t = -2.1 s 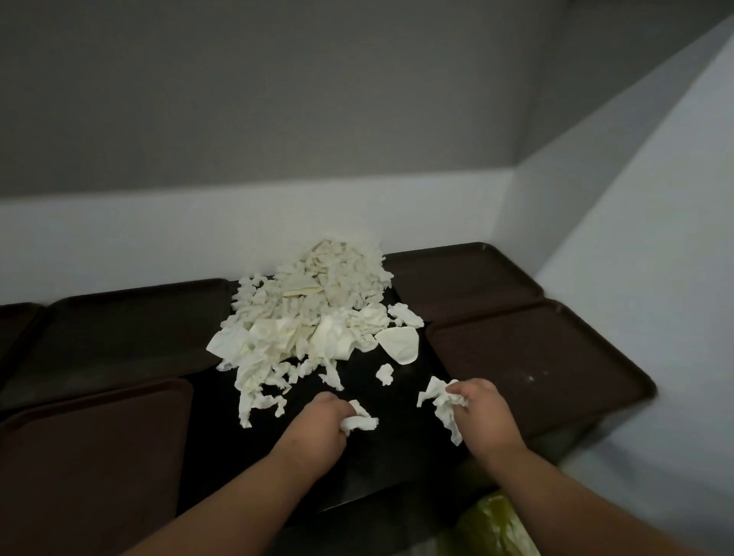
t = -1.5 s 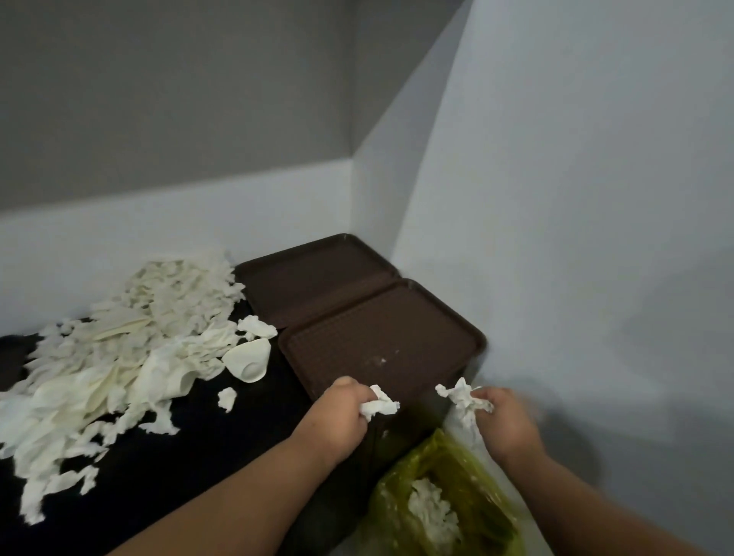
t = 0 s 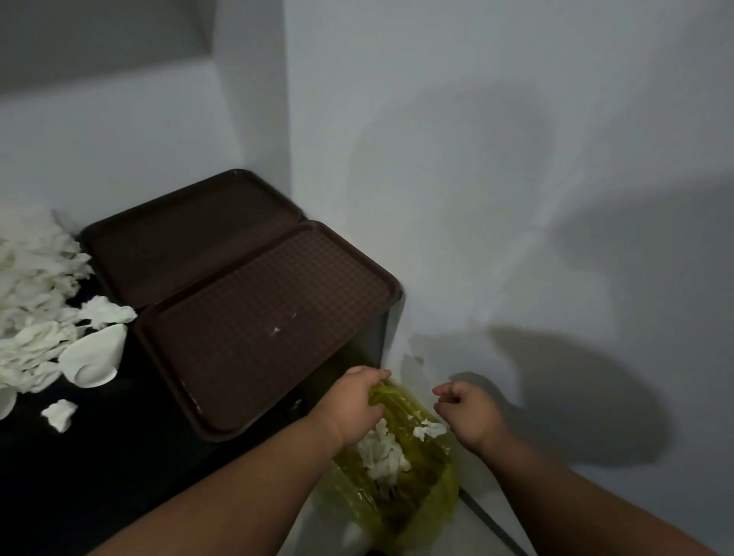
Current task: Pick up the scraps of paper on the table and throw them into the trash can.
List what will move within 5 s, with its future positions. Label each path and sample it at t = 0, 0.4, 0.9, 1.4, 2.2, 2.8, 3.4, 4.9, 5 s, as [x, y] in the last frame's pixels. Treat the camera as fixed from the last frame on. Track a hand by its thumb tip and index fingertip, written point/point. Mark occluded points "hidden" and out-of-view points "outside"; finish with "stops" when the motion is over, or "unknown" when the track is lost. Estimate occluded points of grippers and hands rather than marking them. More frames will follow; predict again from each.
bunch of torn white paper scraps: outside outside outside outside outside outside outside [405, 394] [410, 400]
bunch of crumpled white paper scraps: hidden hidden hidden outside outside outside outside [439, 404] hidden
left hand: [381, 404]/[389, 366] [295, 396]/[304, 365] outside outside outside outside outside [395, 397]/[406, 390] [400, 401]/[410, 389]
right hand: [440, 407]/[435, 395] [371, 382]/[368, 372] [132, 411]/[135, 388] [3, 467]/[12, 408] [18, 401]/[16, 376] [15, 401]/[8, 406] [43, 451]/[29, 454] [446, 417]/[441, 393] [458, 423]/[451, 401]

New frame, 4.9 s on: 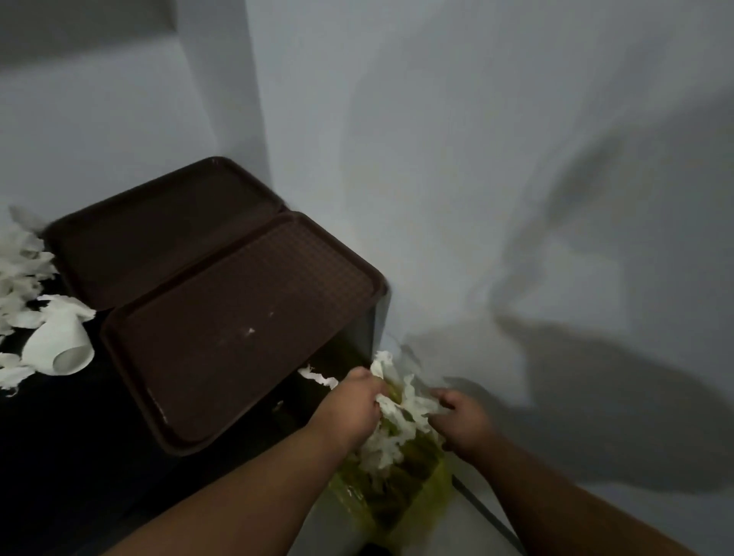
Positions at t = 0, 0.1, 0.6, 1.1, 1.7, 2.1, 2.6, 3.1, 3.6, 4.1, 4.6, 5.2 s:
flattened white paper cup: [57, 347] [57, 347] [57, 347] [57, 347] [57, 347] [57, 347] [57, 347] [60, 359] [51, 358] [152, 397] [326, 403] [360, 455]
flattened white paper cup: outside outside outside outside outside outside outside outside outside outside [121, 433] [323, 395]
left hand: [377, 401]/[388, 392] [382, 403]/[394, 390] [373, 416]/[387, 391] [292, 421]/[306, 390] outside outside outside outside outside outside [102, 489]/[113, 452] [321, 426]/[309, 385]
right hand: [431, 419]/[427, 393] [444, 425]/[438, 401] [447, 428]/[440, 407] [361, 408]/[361, 386] [127, 435]/[137, 412] [21, 453]/[37, 424] [29, 370]/[49, 331] [33, 380]/[43, 353] [18, 383]/[44, 343] [124, 440]/[154, 405] [312, 445]/[334, 417] [390, 431]/[400, 407]

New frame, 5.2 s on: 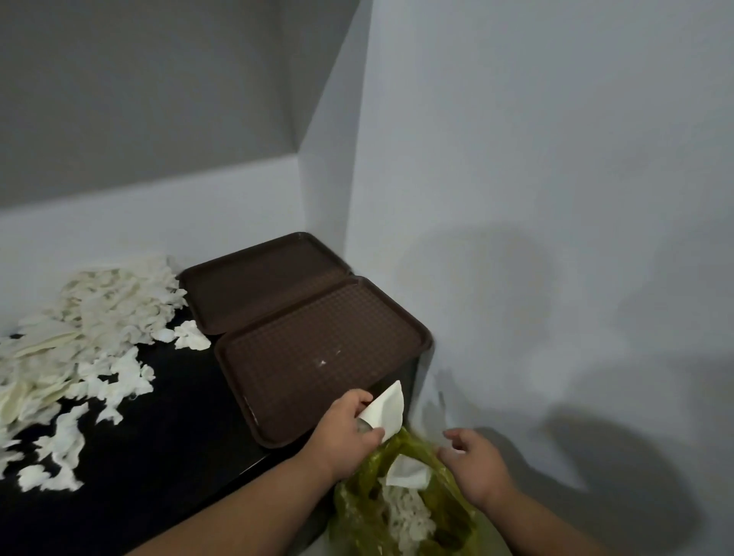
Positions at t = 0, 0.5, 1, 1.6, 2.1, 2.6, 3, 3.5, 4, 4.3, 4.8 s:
flattened white paper cup: [384, 412] [440, 425] [397, 478] hidden hidden hidden hidden hidden hidden hidden hidden
long twisted white paper scrap: [61, 449] [61, 449] [61, 449] [61, 449] [61, 449] [61, 449] [65, 451] [58, 459] [38, 426] [93, 418] [265, 392]
ragged white paper scraps: [120, 384] [120, 384] [120, 384] [120, 384] [120, 384] [120, 384] [115, 397] [127, 396] [143, 386] [202, 384] [368, 383]
left hand: [384, 432]/[375, 400] [417, 431]/[407, 398] [337, 439]/[335, 411] [119, 536]/[117, 500] outside outside [55, 483]/[64, 428] [25, 472]/[48, 455] [6, 444]/[22, 426] [71, 438]/[77, 427] [252, 409]/[260, 396]
right hand: [435, 452]/[443, 437] [458, 426]/[458, 416] [442, 451]/[446, 436] [348, 444]/[347, 426] [160, 413]/[162, 394] [79, 411]/[94, 383] [89, 408]/[88, 375] [115, 396]/[99, 395] [115, 386]/[107, 371] [175, 391]/[173, 372] [362, 399]/[365, 380]

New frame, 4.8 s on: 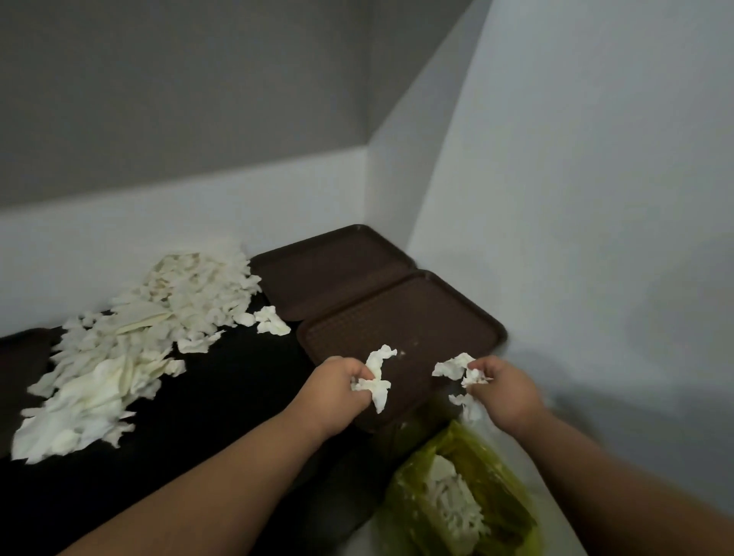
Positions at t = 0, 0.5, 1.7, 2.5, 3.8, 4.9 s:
long twisted white paper scrap: [375, 378] [488, 422] hidden hidden hidden hidden
ragged white paper scraps: [461, 375] [533, 422] hidden hidden hidden hidden
crushed paper cup with tissue: [101, 387] [101, 387] [101, 387] [101, 387] [115, 377] [160, 341]
folded cream paper piece: hidden hidden hidden hidden [154, 360] [225, 334]
left hand: [370, 394]/[376, 381] [490, 434]/[488, 424] [491, 403]/[485, 391] [64, 442]/[71, 420] [122, 382]/[84, 369] [159, 352]/[141, 323]
right hand: [468, 390]/[468, 371] [546, 436]/[539, 419] [522, 397]/[521, 391] [225, 367]/[226, 360] [152, 374]/[149, 362] [227, 339]/[231, 343]

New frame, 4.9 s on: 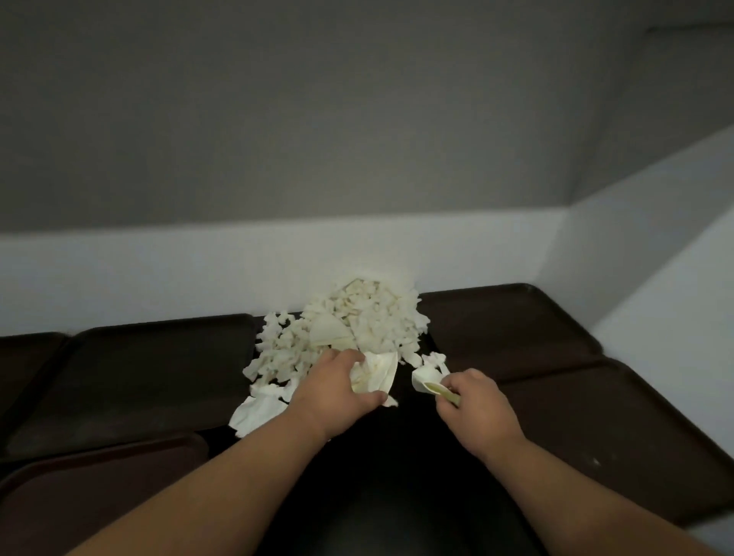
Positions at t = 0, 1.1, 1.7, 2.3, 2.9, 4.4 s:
crushed paper cup with tissue: [374, 374] outside outside hidden hidden hidden
folded cream paper piece: [436, 387] outside hidden hidden hidden hidden
wad of white tissue scraps: [262, 409] [262, 409] [262, 409] [262, 409] [262, 409] [306, 426]
long white tissue strip: hidden hidden hidden hidden [400, 407] [357, 372]
left hand: [386, 391]/[365, 352] outside outside outside [584, 550]/[572, 514] [293, 443]/[291, 419]
right hand: [439, 394]/[439, 399] outside outside outside outside/[641, 545] [360, 410]/[349, 364]

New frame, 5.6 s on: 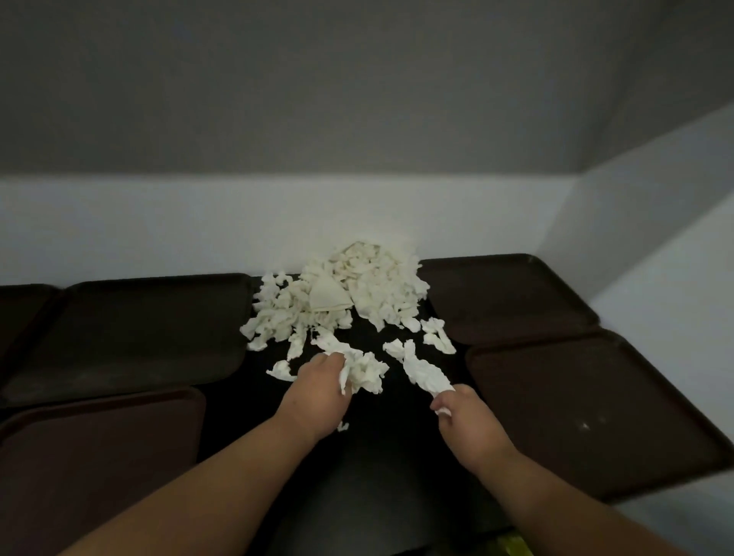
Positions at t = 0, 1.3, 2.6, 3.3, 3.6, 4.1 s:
wad of white tissue scraps: [359, 370] outside hidden hidden hidden hidden
long white tissue strip: [425, 374] outside outside hidden hidden hidden
crumpled white tissue piece: hidden hidden [340, 405] [340, 405] [340, 405] [337, 375]
small twisted white paper scrap: hidden [431, 411] [431, 411] [431, 411] [431, 411] [393, 351]
left hand: [350, 377]/[343, 375] outside outside/[732, 489] [359, 436]/[332, 374] [365, 422]/[335, 362] [347, 377]/[333, 360]
right hand: [442, 411]/[430, 406] outside outside [431, 450]/[456, 393] [406, 425]/[424, 369] [410, 363]/[379, 327]

